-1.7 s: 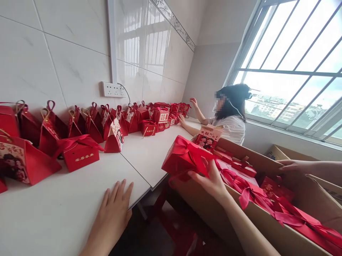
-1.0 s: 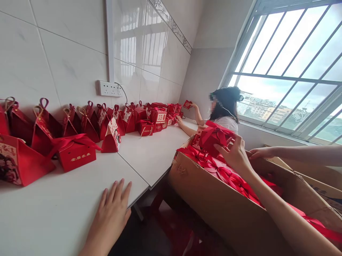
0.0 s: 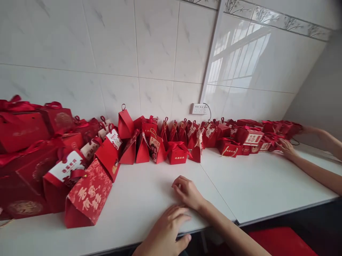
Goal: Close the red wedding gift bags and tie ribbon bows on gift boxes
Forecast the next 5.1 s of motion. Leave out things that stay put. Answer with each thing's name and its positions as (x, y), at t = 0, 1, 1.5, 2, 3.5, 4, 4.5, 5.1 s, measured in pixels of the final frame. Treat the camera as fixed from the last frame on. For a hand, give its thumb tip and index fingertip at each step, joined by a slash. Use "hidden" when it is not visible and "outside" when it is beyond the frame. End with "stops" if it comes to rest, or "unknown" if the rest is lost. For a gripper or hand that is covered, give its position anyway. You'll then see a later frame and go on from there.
red floral triangular gift bag: (88, 196) (90, 193) (92, 192) (96, 188) stops
red gift box with satin bow and gold emblem: (21, 129) (21, 129) (21, 129) outside (37, 116) (162, 194) (179, 196) (180, 197)
left hand: (187, 236)/(195, 221) (88, 207)/(66, 205) (78, 207)/(50, 206) (2, 149)/outside (62, 150)/outside (171, 219)/(143, 204) (155, 200)/(156, 204) (167, 179)/(161, 192)
right hand: (176, 185)/(174, 190) (175, 193)/(174, 200) (174, 195)/(174, 202) (173, 196)/(174, 204) (173, 195)/(174, 202) (183, 184)/(182, 188) (208, 181)/(199, 193) (196, 192)/(201, 211)

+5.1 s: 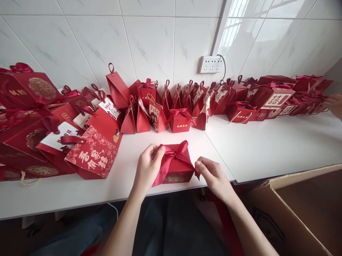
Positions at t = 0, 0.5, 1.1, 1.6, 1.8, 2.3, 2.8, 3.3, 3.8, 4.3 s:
left hand: (164, 147)/(157, 160) (160, 163)/(153, 175) (164, 148)/(156, 162) (160, 154)/(157, 167) (161, 156)/(157, 168) (120, 168)/(125, 167) unknown
right hand: (194, 159)/(198, 175) (194, 159)/(200, 176) (184, 147)/(192, 156) (187, 147)/(192, 160) (187, 147)/(190, 159) (193, 151)/(195, 151) (165, 177)/(159, 172) (174, 186)/(166, 186) (209, 178)/(203, 180) (200, 168)/(209, 187)

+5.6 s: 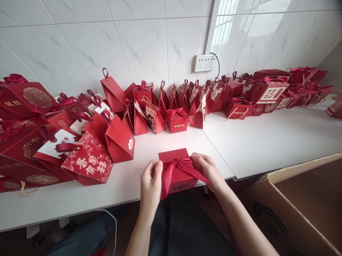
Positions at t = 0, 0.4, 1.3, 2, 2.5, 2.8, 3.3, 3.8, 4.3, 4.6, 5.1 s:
red gift box with satin bow and gold emblem: (177, 171) (178, 171) (184, 175) (188, 172) (191, 169) (198, 158) (211, 146) (198, 170) (201, 170) (202, 169) (254, 147)
left hand: (161, 160)/(157, 175) (161, 161)/(160, 167) (194, 197)/(205, 201) (195, 198)/(207, 201) (162, 184)/(164, 163) (157, 172)/(155, 160) (182, 176)/(183, 169) (177, 171)/(176, 161) (199, 197)/(210, 196) (177, 184)/(185, 182) (211, 165)/(213, 164)
right hand: (190, 153)/(196, 166) (198, 182)/(192, 145) (190, 188)/(211, 149) (193, 190)/(218, 151) (196, 183)/(219, 148) (202, 175)/(223, 140) (228, 146)/(201, 147) (202, 183)/(216, 154) (208, 184)/(225, 155) (206, 186)/(224, 151) (280, 150)/(249, 149)

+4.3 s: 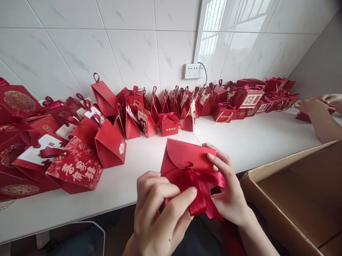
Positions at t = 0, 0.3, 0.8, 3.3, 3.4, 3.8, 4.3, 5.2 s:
red gift box with satin bow and gold emblem: (187, 169) (188, 168) (234, 147) hidden hidden hidden hidden hidden
red gift box with bow and cord handles: (6, 155) (6, 155) (6, 155) (6, 155) (6, 155) outside hidden (180, 169)
left hand: (184, 194)/(194, 191) (165, 183)/(171, 181) (200, 166)/(202, 165) outside outside (3, 170)/outside unknown
right hand: (195, 183)/(207, 154) (193, 185)/(207, 151) (254, 148)/(230, 149) unknown

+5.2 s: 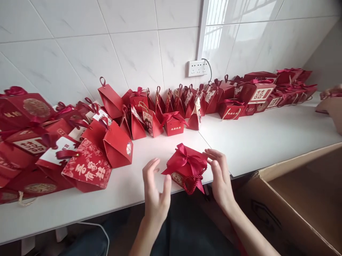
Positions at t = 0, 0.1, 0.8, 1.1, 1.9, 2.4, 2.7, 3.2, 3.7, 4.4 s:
red gift box with bow and cord handles: (186, 169) (181, 167) (181, 168) (180, 166) (177, 171) (179, 171) (178, 171) (178, 172) (178, 172) (181, 177)
left hand: (166, 175)/(159, 162) (169, 171)/(164, 160) (164, 176)/(164, 168) (178, 178)/(158, 154) (171, 183)/(160, 157) (166, 157)/(163, 167) (164, 158)/(160, 171) (163, 160)/(159, 172) stops
right hand: (211, 159)/(205, 153) (193, 171)/(197, 153) (207, 156)/(199, 159) (193, 172)/(191, 160) (231, 154)/(226, 156) (186, 153)/(189, 157) (182, 149)/(190, 160) (187, 152)/(185, 158) (184, 157)/(185, 161) (187, 153)/(183, 155)

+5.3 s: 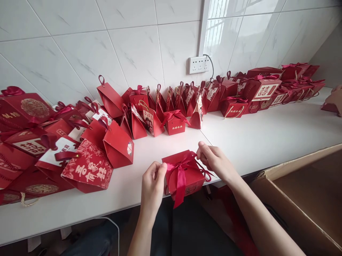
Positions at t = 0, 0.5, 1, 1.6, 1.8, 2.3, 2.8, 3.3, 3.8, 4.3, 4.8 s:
left hand: (166, 163)/(161, 179) (166, 164)/(162, 179) (164, 164)/(162, 179) (167, 159)/(166, 169) (171, 157)/(170, 166) (170, 152)/(170, 164) (168, 154)/(169, 165) (169, 156)/(171, 161) (170, 154)/(165, 152) (167, 162)/(162, 177) (163, 163)/(164, 172)
right hand: (196, 141)/(202, 159) (192, 150)/(199, 162) (193, 153)/(198, 165) (191, 152)/(198, 158) (177, 164)/(182, 169) (176, 162)/(180, 166) (176, 165)/(176, 136) (177, 160)/(177, 153) (196, 141)/(197, 151) (192, 156)/(200, 168) (194, 155)/(199, 166)

